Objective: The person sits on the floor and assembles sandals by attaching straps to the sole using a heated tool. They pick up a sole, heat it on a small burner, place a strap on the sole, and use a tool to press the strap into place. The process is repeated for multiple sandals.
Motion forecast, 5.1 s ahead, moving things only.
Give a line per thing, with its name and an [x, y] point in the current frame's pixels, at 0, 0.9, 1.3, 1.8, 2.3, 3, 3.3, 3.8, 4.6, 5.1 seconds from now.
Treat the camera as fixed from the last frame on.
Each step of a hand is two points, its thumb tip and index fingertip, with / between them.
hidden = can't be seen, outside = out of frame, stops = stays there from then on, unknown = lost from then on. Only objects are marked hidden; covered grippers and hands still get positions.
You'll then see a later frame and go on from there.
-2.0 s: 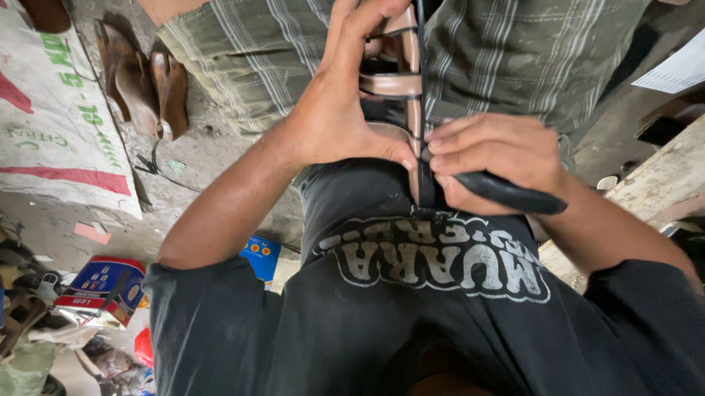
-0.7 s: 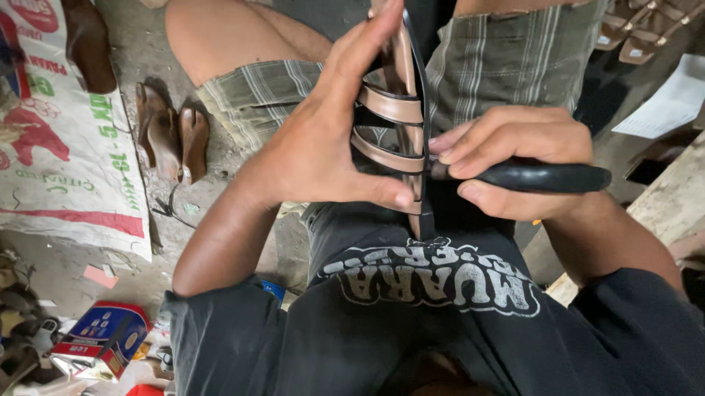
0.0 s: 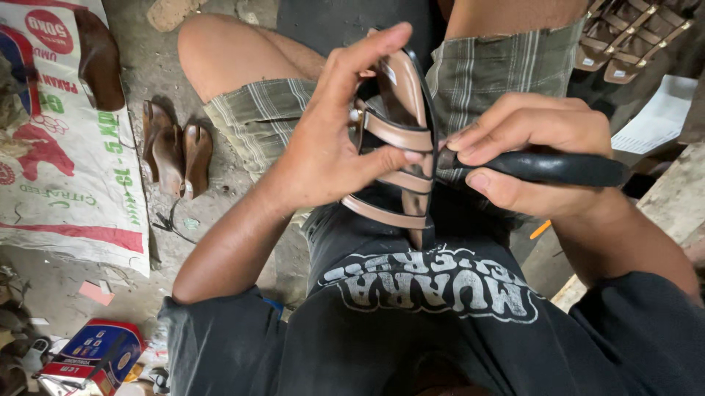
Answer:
tan strappy sandal with pearl studs: [401, 145] [413, 128] [432, 129] [438, 128] [435, 112] [414, 142] [418, 150] [428, 151] [432, 158] [433, 168]
black-handled metal tool: [534, 168] [538, 168] [568, 169] [581, 157] [594, 167] [536, 173] [536, 173] [540, 185] [541, 176] [542, 166]
left hand: [418, 163]/[388, 42] [431, 158]/[421, 54] [446, 176]/[443, 86] [454, 144]/[459, 80] [456, 142]/[456, 15] [436, 180]/[451, 96] [435, 184]/[450, 111] [442, 182]/[463, 109] [448, 174]/[472, 124] [450, 170]/[476, 131]
right hand: [471, 175]/[470, 153] [480, 163]/[486, 144] [492, 178]/[494, 159] [501, 155]/[507, 138] [507, 157]/[513, 136] [474, 179]/[476, 163] [477, 184]/[476, 167] [480, 182]/[486, 165] [485, 184]/[485, 167] [486, 177]/[484, 163]

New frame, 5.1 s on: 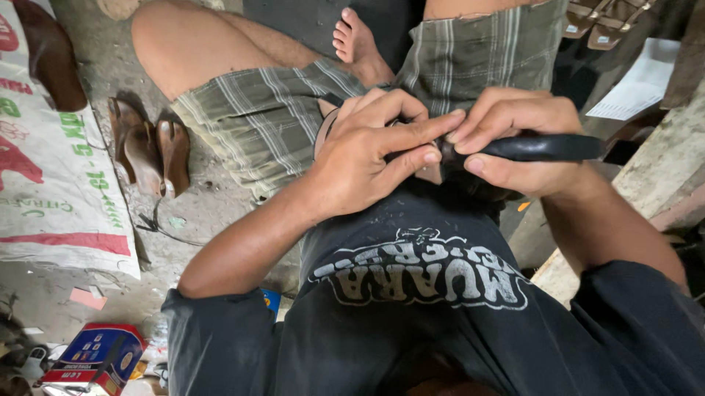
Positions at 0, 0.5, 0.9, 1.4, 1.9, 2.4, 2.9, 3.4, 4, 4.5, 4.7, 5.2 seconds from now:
tan strappy sandal with pearl studs: [416, 156] [406, 132] [417, 158] [404, 159] [396, 157] [416, 172] [442, 119] [367, 129] [320, 128] [331, 137] stops
black-handled metal tool: [527, 147] hidden hidden hidden hidden hidden hidden hidden [571, 143] [499, 209] [496, 211] [492, 203]
left hand: [434, 157]/[459, 115] [398, 128]/[398, 96] [420, 170]/[406, 145] [409, 158]/[400, 138] [406, 148]/[394, 130] [425, 129]/[402, 87] [425, 138]/[387, 49] [366, 115]/[371, 82] [400, 197]/[398, 175] [409, 219]/[405, 183] [409, 223]/[403, 186] [410, 218]/[400, 185]
right hand: [471, 162]/[469, 147] [474, 153]/[462, 117] [430, 154]/[433, 130] [441, 140]/[425, 128] [420, 141]/[420, 127] [452, 135]/[456, 83] [506, 81]/[511, 57] [407, 168]/[409, 127] [518, 147]/[537, 119] [450, 222]/[449, 210] [450, 223]/[452, 213] [449, 216]/[449, 209]

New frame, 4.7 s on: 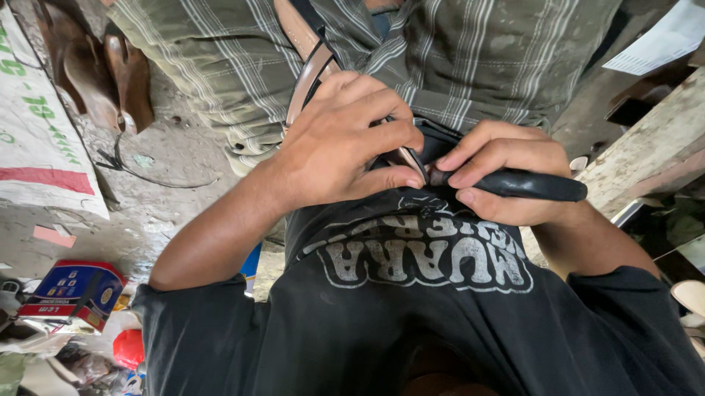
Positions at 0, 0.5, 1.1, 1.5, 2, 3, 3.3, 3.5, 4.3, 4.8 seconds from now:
tan strappy sandal with pearl studs: [328, 82] [328, 78] [343, 87] [355, 78] [371, 87] [390, 42] [382, 83] [386, 100] [395, 113] [405, 91]
black-handled metal tool: [512, 184] [509, 174] [492, 168] [536, 147] [529, 127] [514, 147] [483, 187] [518, 179] [537, 174] [535, 155]
left hand: [416, 191]/[412, 149] [417, 185]/[408, 147] [427, 159]/[416, 110] [436, 173]/[427, 130] [421, 167]/[425, 110] [407, 87]/outside [380, 120]/[376, 10] [392, 156]/[380, 45] [411, 181]/[409, 85] [417, 185]/[432, 98]
right hand: [458, 193]/[462, 181] [458, 185]/[460, 177] [435, 186]/[443, 135] [477, 173]/[471, 161] [468, 160]/[460, 148] [436, 131]/[465, 92] [427, 197]/[441, 147] [460, 187]/[461, 168] [465, 190]/[466, 172] [464, 185]/[462, 169]

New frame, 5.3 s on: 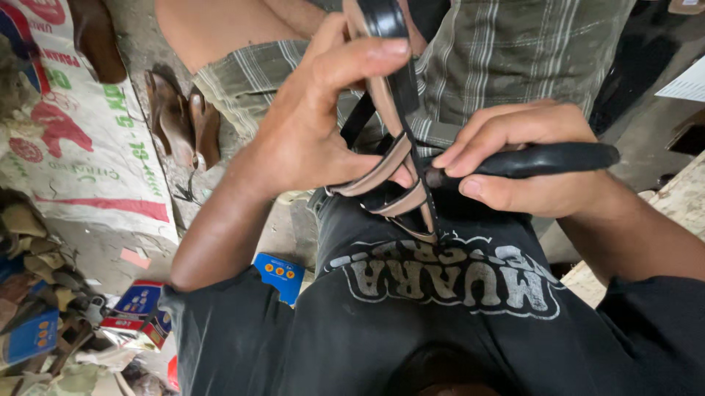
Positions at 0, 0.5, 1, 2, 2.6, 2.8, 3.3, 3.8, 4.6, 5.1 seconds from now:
tan strappy sandal with pearl studs: [392, 137] [394, 137] [396, 142] [359, 85] [481, 38] [454, 81] [461, 146] [410, 42] [399, 62] outside
black-handled metal tool: [529, 162] [521, 130] [522, 134] [518, 140] [563, 149] [585, 154] stops
left hand: [408, 173]/[384, 62] [400, 135]/[384, 32] [399, 136]/[393, 49] [310, 31]/outside [367, 71]/[389, 34] [374, 64]/outside [440, 70]/[457, 21] outside outside outside
right hand: [465, 186]/[460, 171] [450, 154]/[450, 139] [449, 156]/[448, 142] [494, 133]/[477, 86] [496, 93]/outside [480, 119]/[485, 32] [500, 81]/[529, 14] [481, 64]/[462, 11] [440, 104]/[422, 89] [451, 60]/[436, 43]

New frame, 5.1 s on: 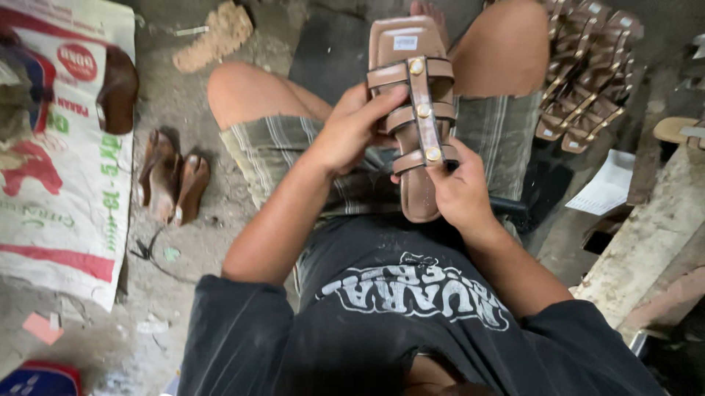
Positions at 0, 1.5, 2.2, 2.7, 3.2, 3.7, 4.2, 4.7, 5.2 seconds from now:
tan strappy sandal with pearl studs: [414, 116] [470, 82] [449, 12] [441, 25] [455, 11] outside [441, 119] [451, 80] outside
left hand: [394, 95]/[408, 95] [411, 130]/[411, 75] [321, 16]/outside [301, 33]/[290, 18] [306, 31]/[297, 14] [328, 16]/outside [404, 82]/[409, 69] [414, 22]/outside outside
right hand: [424, 153]/[414, 143] [494, 135]/[457, 121] [451, 35]/[445, 47] [437, 50]/[438, 52] unknown

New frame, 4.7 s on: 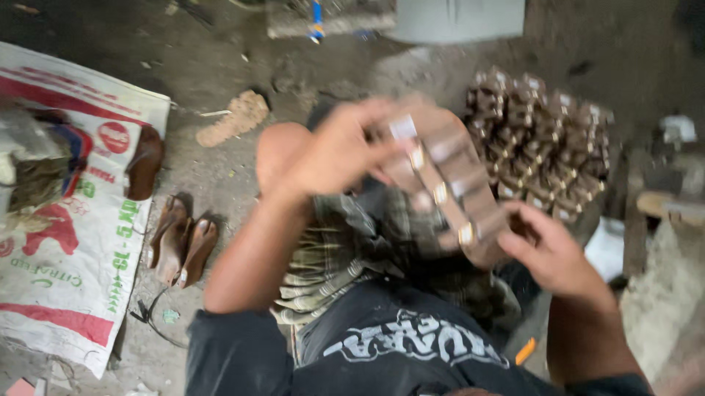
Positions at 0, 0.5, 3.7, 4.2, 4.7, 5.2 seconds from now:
tan strappy sandal with pearl studs: [446, 181] [464, 93] hidden hidden hidden hidden
tan strappy sandal with pearl studs: [578, 195] [578, 195] hidden [546, 247] hidden hidden
left hand: [410, 147]/[414, 121] [357, 101]/[353, 81] [346, 127]/[339, 105] [348, 126]/[340, 105] [345, 127]/[338, 104] [318, 128]/[314, 107]
right hand: [506, 236]/[493, 215] [471, 118]/[463, 119] unknown

